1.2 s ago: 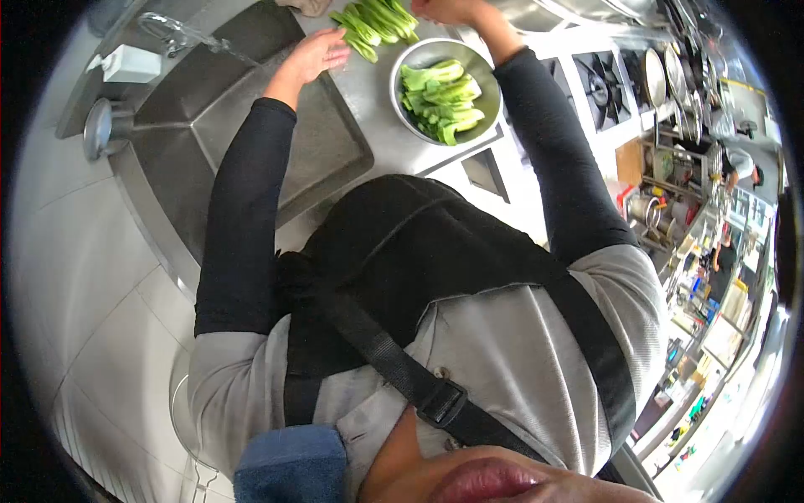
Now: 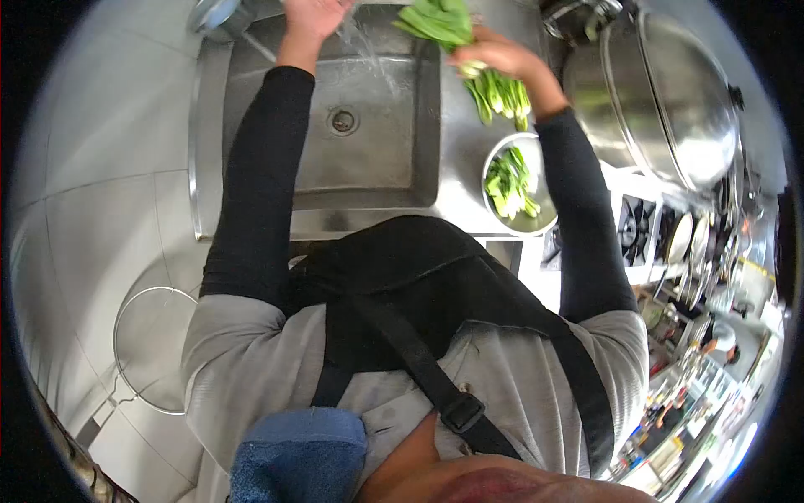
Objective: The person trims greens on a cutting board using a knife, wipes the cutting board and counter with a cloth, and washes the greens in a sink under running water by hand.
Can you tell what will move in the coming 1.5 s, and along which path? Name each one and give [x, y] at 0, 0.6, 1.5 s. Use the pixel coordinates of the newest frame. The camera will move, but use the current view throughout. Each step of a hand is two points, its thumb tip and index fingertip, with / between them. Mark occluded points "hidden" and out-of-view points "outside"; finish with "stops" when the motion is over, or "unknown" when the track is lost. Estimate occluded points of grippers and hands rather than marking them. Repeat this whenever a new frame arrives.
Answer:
bunch of leafy greens: [443, 28] [328, 26] [313, 75]
left hand: outside [339, 18]/[347, 17] [331, 84]/[333, 73]
right hand: [450, 62]/[446, 55] [341, 8]/[341, 6] [337, 13]/[340, 6]

